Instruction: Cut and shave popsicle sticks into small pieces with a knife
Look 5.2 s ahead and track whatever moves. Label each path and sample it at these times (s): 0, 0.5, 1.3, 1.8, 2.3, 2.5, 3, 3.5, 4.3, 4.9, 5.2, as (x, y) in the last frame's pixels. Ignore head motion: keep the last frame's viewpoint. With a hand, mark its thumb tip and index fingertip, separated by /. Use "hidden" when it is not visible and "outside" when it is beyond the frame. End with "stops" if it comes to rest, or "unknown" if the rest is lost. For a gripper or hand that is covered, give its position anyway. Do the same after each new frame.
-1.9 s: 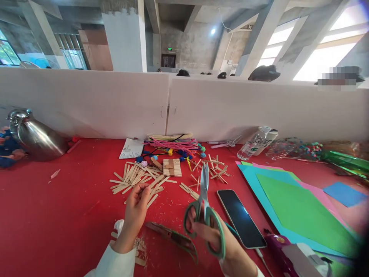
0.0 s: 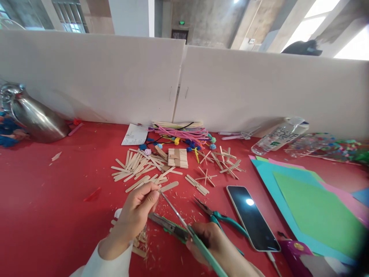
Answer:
green-handled scissors: (189, 231) (187, 217) (188, 217) (192, 228) (187, 216) (189, 224) (188, 224) (187, 232) stops
wooden popsicle stick: (165, 189) (162, 183) stops
left hand: (158, 191)/(156, 204) (160, 188)/(156, 200) (160, 186)/(156, 198) (159, 186)/(156, 197) (159, 185)/(155, 195) (159, 186)/(156, 195) (155, 181)/(154, 191) (156, 181)/(159, 186) (158, 185)/(157, 189) stops
right hand: (187, 246)/(197, 251) (195, 235)/(194, 232) (198, 231)/(196, 232) (185, 240)/(201, 250) (195, 230)/(194, 230) (185, 237)/(199, 245) (182, 233)/(198, 242) (188, 248)/(182, 247) (187, 247)/(187, 252) stops

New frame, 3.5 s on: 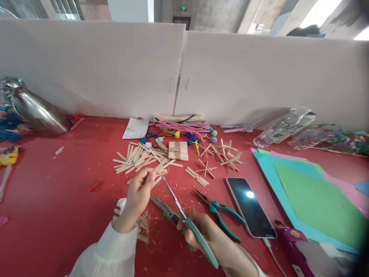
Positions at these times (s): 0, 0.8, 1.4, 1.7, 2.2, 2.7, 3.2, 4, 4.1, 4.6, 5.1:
green-handled scissors: (184, 219) (186, 219) (186, 218) (186, 217) (186, 217) (186, 219) (185, 219) (186, 221) (186, 221) (185, 214) (194, 207)
right hand: (186, 233)/(180, 233) (184, 232)/(185, 237) (184, 230)/(187, 237) (182, 230)/(186, 235) (179, 230)/(187, 233) (179, 229)/(192, 245) (175, 227)/(190, 237) (178, 228)/(192, 242) (180, 228)/(190, 244) (176, 225)/(192, 231) (183, 221)/(194, 222)

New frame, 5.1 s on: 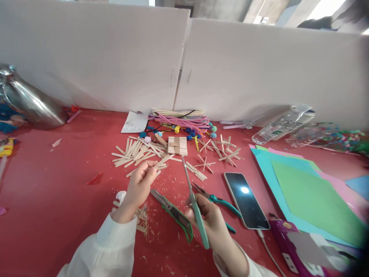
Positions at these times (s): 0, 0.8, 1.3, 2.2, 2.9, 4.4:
green-handled scissors: (193, 200) (216, 186) (215, 187) (219, 199) (182, 227) (196, 199)
wooden popsicle stick: (158, 168) (174, 182) (179, 195) (185, 183) (173, 194) (164, 190)
left hand: (158, 168)/(157, 168) (169, 181)/(167, 185) (179, 195)/(176, 196) (174, 177)/(171, 190) (169, 173)/(167, 188) (157, 168)/(162, 179)
right hand: (181, 213)/(192, 214) (203, 193)/(196, 196) (195, 198)/(196, 194) (199, 199)/(202, 199) (195, 222)/(189, 220) (195, 209)/(187, 214)

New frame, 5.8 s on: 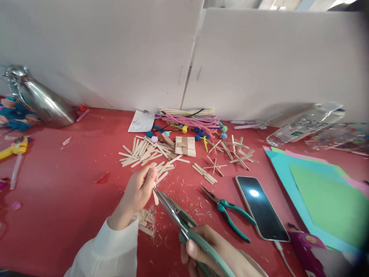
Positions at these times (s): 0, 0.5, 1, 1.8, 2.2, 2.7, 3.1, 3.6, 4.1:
green-handled scissors: (186, 232) (186, 232) (183, 234) (182, 233) (199, 208) (199, 185) (202, 188) stops
wooden popsicle stick: (155, 192) (155, 191) (155, 192) (158, 189) (151, 180) (165, 178) (185, 197) (190, 199) (195, 198)
left hand: (155, 168)/(153, 183) (157, 169)/(154, 185) (156, 169)/(155, 185) (156, 166)/(157, 184) (144, 160)/(151, 173) (163, 172)/(158, 175) (183, 193)/(181, 192) (186, 204)/(177, 211) (191, 203)/(179, 207)
right hand: (186, 240)/(185, 262) (185, 238)/(184, 261) (180, 246)/(187, 268) (187, 243)/(181, 263) (191, 217)/(199, 223) (203, 197)/(204, 190) (194, 199)/(193, 209) (200, 195)/(199, 202) (197, 199)/(197, 202)

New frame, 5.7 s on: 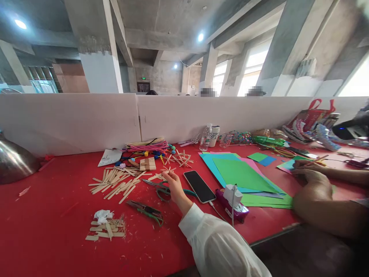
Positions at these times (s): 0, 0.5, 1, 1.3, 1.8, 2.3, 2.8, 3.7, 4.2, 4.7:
wooden popsicle stick: (161, 175) (154, 180) (147, 191) (143, 192) (131, 188) (138, 192) (133, 198) stops
green and black utility knife: (146, 211) (146, 211) (146, 211) (146, 211) (151, 202) (150, 193) (150, 197) (147, 209) stops
right hand: (162, 171)/(161, 167) (159, 175)/(158, 171) (150, 184)/(152, 191) (143, 190)/(145, 196) (150, 208)/(151, 202) (140, 197)/(147, 195) (145, 204)/(146, 202) (151, 213)/(139, 199) (152, 221)/(141, 202) (152, 216)/(141, 200)

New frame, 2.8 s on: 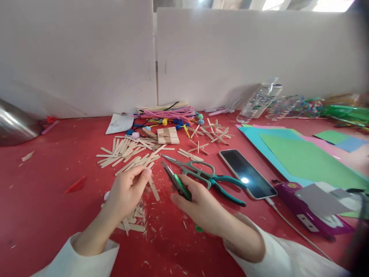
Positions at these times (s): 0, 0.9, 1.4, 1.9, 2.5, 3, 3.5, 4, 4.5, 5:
wooden popsicle stick: (153, 186) (153, 183) (155, 184) (155, 184) (155, 185) (155, 184) (157, 182) (156, 178) (156, 174) (158, 173)
green and black utility knife: (180, 186) (175, 203) (170, 199) (176, 203) (166, 193) (171, 200) (174, 199) (177, 201) (179, 197) (178, 200)
left hand: (154, 172)/(151, 184) (155, 174)/(154, 185) (156, 175)/(153, 187) (156, 176)/(155, 186) (156, 175)/(153, 188) (155, 176)/(154, 186) (157, 187)/(157, 189) (160, 184)/(160, 181) (159, 180)/(161, 179) (159, 182)/(159, 187)
right hand: (172, 196)/(173, 193) (181, 210)/(162, 186) (183, 220)/(164, 189) (184, 215)/(164, 188) (184, 218)/(164, 190) (185, 215)/(166, 187) (186, 214)/(167, 187) (187, 210)/(168, 184) (185, 206)/(166, 181) (184, 207)/(167, 183)

